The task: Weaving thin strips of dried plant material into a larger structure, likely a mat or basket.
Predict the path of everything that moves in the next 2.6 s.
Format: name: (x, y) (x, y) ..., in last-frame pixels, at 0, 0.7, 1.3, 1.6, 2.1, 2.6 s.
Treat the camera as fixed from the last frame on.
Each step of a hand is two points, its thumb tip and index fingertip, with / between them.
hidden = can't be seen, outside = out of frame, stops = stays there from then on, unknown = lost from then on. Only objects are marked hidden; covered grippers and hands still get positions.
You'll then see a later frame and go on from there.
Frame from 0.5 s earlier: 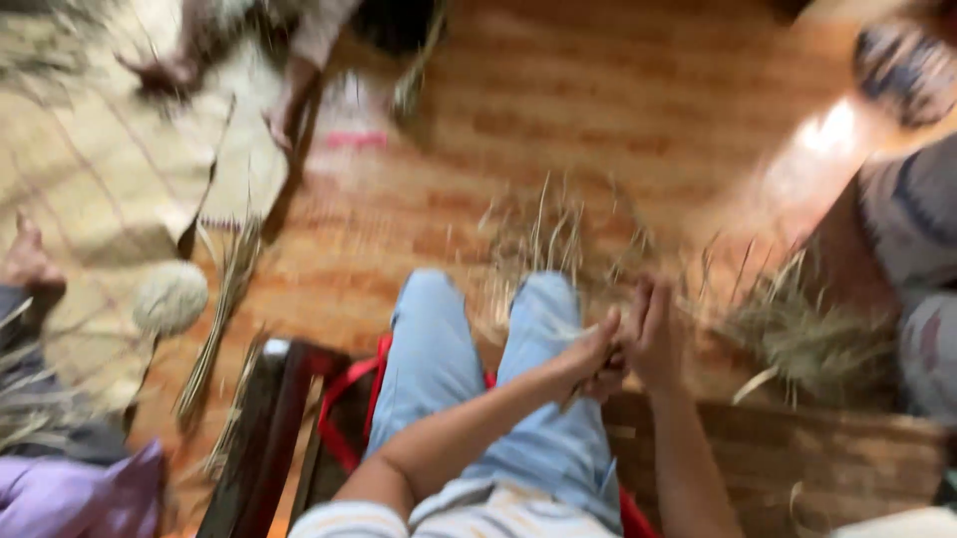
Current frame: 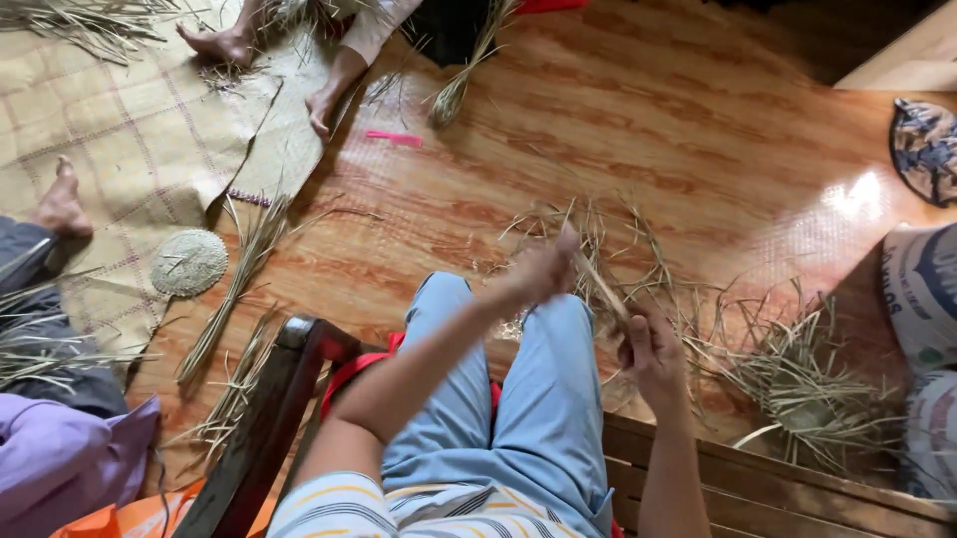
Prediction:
long pale dried leaf strip: (600, 284) (539, 296) (599, 313) (609, 271) (491, 253) (534, 284)
thin flat scraping blade: (567, 239) (574, 308) (484, 255) (440, 232) (369, 195) (559, 308)
left hand: (577, 287)/(573, 269) (568, 323)/(557, 357) (476, 216)/(472, 261) (490, 278)/(511, 292) (361, 148)/(386, 172) (563, 318)/(555, 338)
right hand: (635, 318)/(624, 308) (581, 337)/(581, 350) (684, 368)/(675, 366) (649, 318)/(641, 310) (616, 335)/(611, 339) (570, 316)/(571, 342)

